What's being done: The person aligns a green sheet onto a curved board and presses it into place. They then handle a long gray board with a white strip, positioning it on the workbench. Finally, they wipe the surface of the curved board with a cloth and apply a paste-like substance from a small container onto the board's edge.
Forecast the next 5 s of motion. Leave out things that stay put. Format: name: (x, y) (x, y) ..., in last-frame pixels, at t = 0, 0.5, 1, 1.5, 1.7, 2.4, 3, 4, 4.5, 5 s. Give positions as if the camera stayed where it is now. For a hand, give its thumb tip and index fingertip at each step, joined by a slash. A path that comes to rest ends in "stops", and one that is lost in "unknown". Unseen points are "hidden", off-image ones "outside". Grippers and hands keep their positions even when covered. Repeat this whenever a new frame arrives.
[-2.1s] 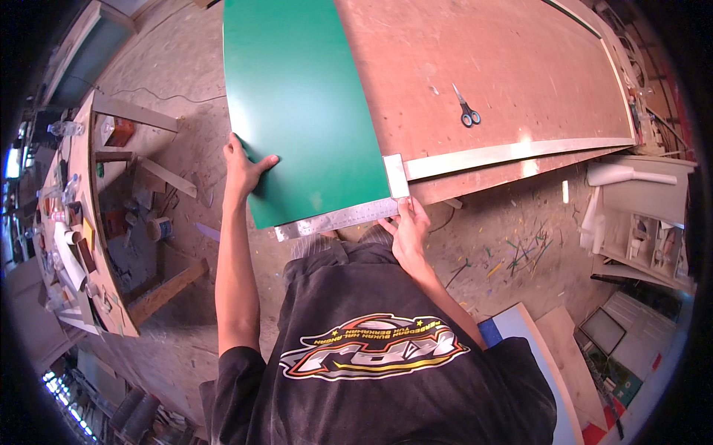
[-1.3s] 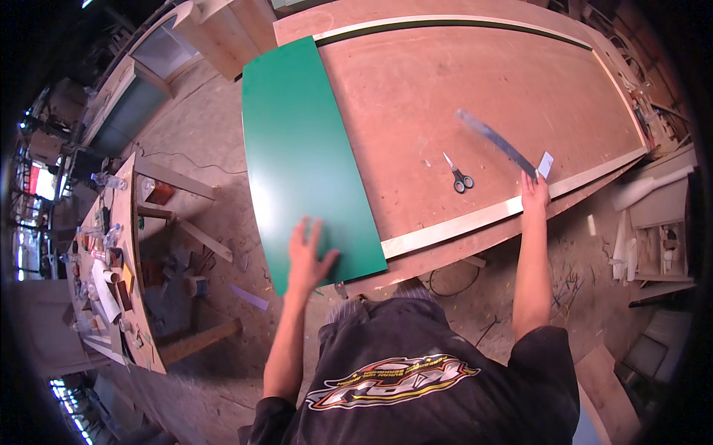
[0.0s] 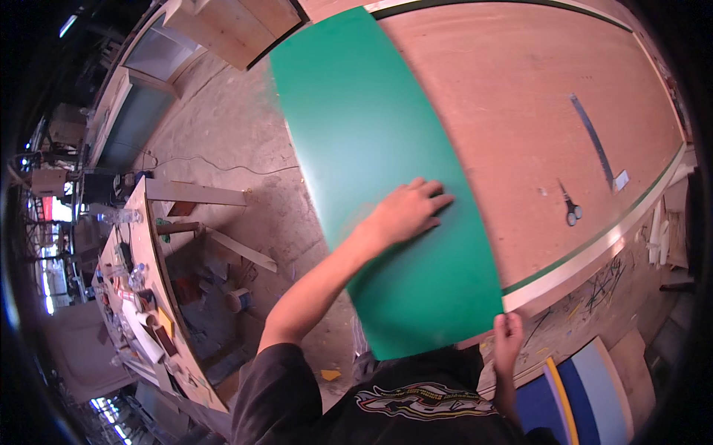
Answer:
green laminate sheet with gray back: (384, 178) (384, 180) (368, 135) (356, 122) (355, 122) (357, 123) (358, 126) (394, 164) (402, 166) (405, 186)
left hand: (437, 222)/(448, 200) (415, 173)/(424, 139) (356, 16)/(346, 2) (344, 28)/(345, 25) (343, 29)/(345, 25) (348, 28)/(350, 22) (349, 28)/(351, 23) (285, 107)/(265, 102) (336, 178)/(318, 155) (332, 176)/(317, 155)
right hand: (500, 317)/(499, 316) (509, 309)/(507, 311) (508, 326)/(506, 323) (505, 346)/(501, 345) (504, 347)/(500, 346) (502, 350)/(499, 351) (502, 353)/(499, 352) (529, 316)/(525, 316) (528, 303)/(527, 303) (529, 300)/(530, 306)

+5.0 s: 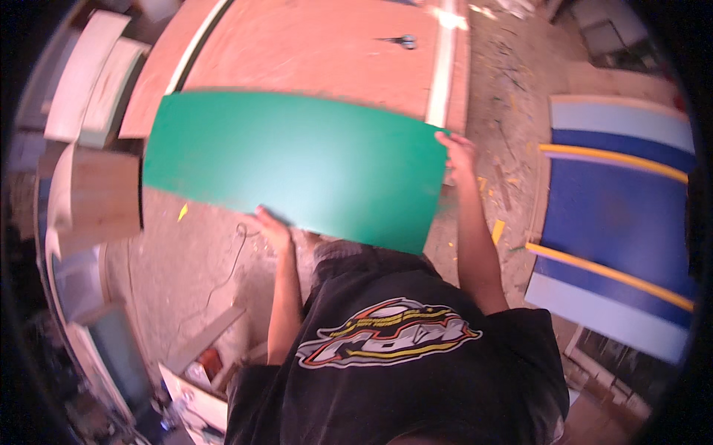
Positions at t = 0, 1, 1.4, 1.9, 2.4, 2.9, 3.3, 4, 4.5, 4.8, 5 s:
green laminate sheet with gray back: (299, 165) (307, 158) (302, 160) (303, 160) (317, 162) (313, 160) (330, 153) stops
black-handled scissors: (401, 41) (401, 41) (401, 41) (401, 41) (384, 46) (438, 90) (489, 137) (498, 147) (507, 149) (505, 145) (499, 144)
left hand: (259, 207)/(240, 209) (441, 161)/(430, 136) (441, 161)/(424, 138) (449, 151)/(423, 145) (445, 148)/(424, 146) (450, 152)/(426, 146) (474, 139)/(449, 131) (487, 144)/(483, 142) (487, 148)/(491, 139) (496, 139)/(494, 139) (490, 138)/(485, 134)
right hand: (440, 132)/(449, 134) (430, 134)/(433, 139) (430, 138)/(431, 145) (437, 104)/(442, 111) (380, 56)/(371, 44) (408, 82)/(408, 86) (463, 129)/(464, 131) (481, 134)/(478, 135) (489, 136)/(484, 138) (483, 134)/(483, 134) (481, 131)/(478, 133)

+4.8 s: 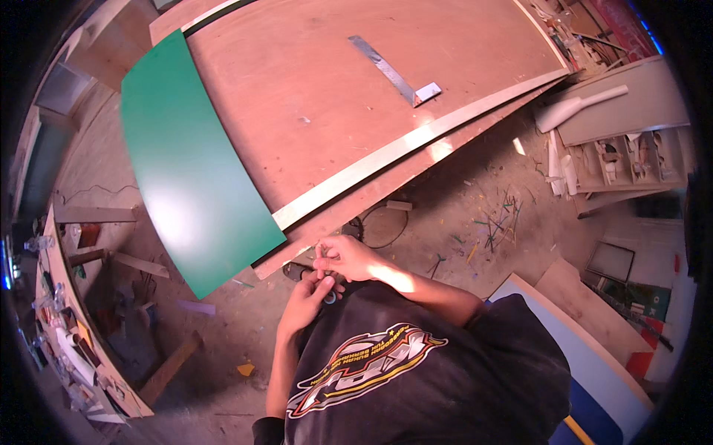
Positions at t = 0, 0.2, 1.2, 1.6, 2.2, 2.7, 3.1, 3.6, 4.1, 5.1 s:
green laminate sheet with gray back: (187, 165) (187, 165) (190, 184) (192, 184) (192, 186) (192, 186) (192, 185) (190, 184) (187, 185) (193, 181)
black-handled scissors: (331, 289) (324, 283) (304, 233) (305, 235) (317, 240) (301, 230) (300, 230) (324, 253) (321, 222) (316, 158)
left hand: (327, 277)/(338, 275) (323, 270)/(332, 263) (285, 252)/(275, 225) (276, 249)/(274, 222) (277, 246)/(273, 224) (275, 248)/(274, 223) (277, 246)/(274, 222) (278, 246)/(273, 223) (273, 249)/(271, 224) (194, 260)/(177, 260)
right hand: (317, 261)/(322, 261) (314, 257)/(315, 256) (296, 219)/(297, 214) (296, 220)/(297, 217) (309, 223)/(311, 221) (292, 216)/(293, 212) (291, 216)/(292, 212) (317, 241)/(319, 238) (301, 155)/(295, 134) (286, 232)/(287, 234)

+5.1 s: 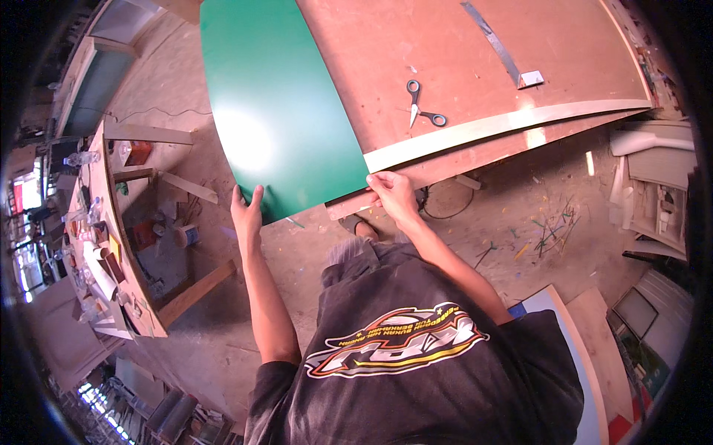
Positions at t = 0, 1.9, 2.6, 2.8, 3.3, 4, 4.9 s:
green laminate sheet with gray back: (274, 106) (267, 92) (271, 73) (268, 71) (266, 73) (257, 87) (133, 258)
left hand: (259, 186)/(239, 184) (252, 141)/(237, 133) (271, 62)/(246, 47) (311, 51)/(288, 32) (324, 137)/(308, 108) (213, 125)/(213, 113) (152, 296)/(132, 278)
right hand: (370, 177)/(369, 180) (390, 170)/(390, 171) (380, 185)/(379, 186) (375, 190)/(374, 194) (375, 192)/(374, 198) (372, 182)/(372, 184) (114, 182)/(125, 178)

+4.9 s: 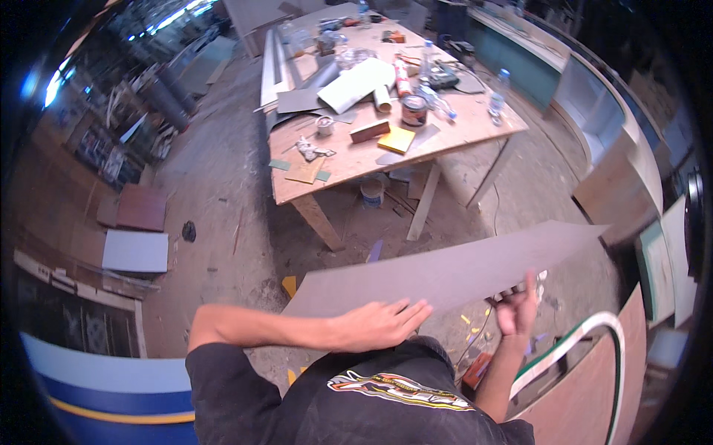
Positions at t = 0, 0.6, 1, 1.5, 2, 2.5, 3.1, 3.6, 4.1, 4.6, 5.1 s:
green laminate sheet with gray back: (440, 278) (376, 312) (237, 334) (187, 249) (186, 147) (232, 98) (360, 64) (351, 77) (360, 65) stops
long gray laminate strip: (276, 58) (276, 58) (276, 58) (276, 58) (276, 58) (276, 58) (276, 58) (276, 58) (272, 54) (273, 62) (269, 71)
left hand: (399, 328)/(429, 304) (338, 351)/(350, 334) (226, 345)/(226, 334) (184, 309)/(186, 307) (201, 280)/(201, 281) (193, 222)/(195, 225) (206, 141)/(207, 143) (236, 108)/(238, 110) (274, 65)/(280, 60) (270, 79)/(280, 72) (265, 78)/(276, 70)
right hand: (535, 279)/(522, 265) (427, 302)/(421, 304) (286, 323)/(285, 327) (195, 267)/(199, 268) (184, 168)/(191, 169) (224, 99)/(231, 101) (325, 79)/(332, 79) (327, 81)/(332, 85) (292, 107)/(296, 112) (292, 133)/(298, 134) (278, 118)/(280, 120)

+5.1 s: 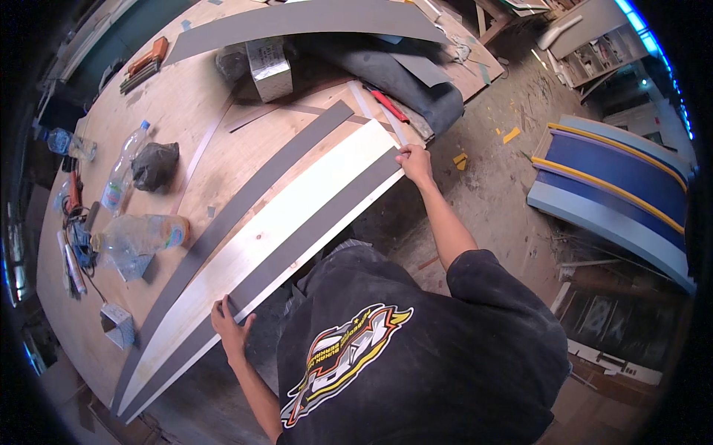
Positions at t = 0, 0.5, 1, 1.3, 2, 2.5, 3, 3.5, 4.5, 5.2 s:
long gray laminate strip: (262, 276) (268, 285) (267, 286) (256, 292) (214, 329) (210, 336) (220, 332) (251, 304) (224, 335) (224, 335)
long gray laminate strip: (232, 219) (232, 219) (232, 219) (232, 219) (232, 219) (232, 219) (232, 219) (222, 240) (187, 267) (229, 265)
left hand: (254, 320)/(225, 297) (247, 320)/(234, 301) (248, 320)/(235, 300) (251, 318)/(238, 299) (209, 318)/(217, 335) (215, 317)/(218, 337) (216, 324)/(204, 348) (225, 306)/(199, 307) (188, 294)/(195, 287) (237, 274)/(235, 274)
right hand: (399, 158)/(403, 151) (409, 162)/(412, 154) (409, 160)/(411, 153) (409, 160)/(414, 153) (406, 149)/(408, 142) (374, 129)/(373, 115) (319, 148)/(303, 130) (308, 166)/(301, 150) (368, 51)/(361, 47) (438, 74)/(435, 70)

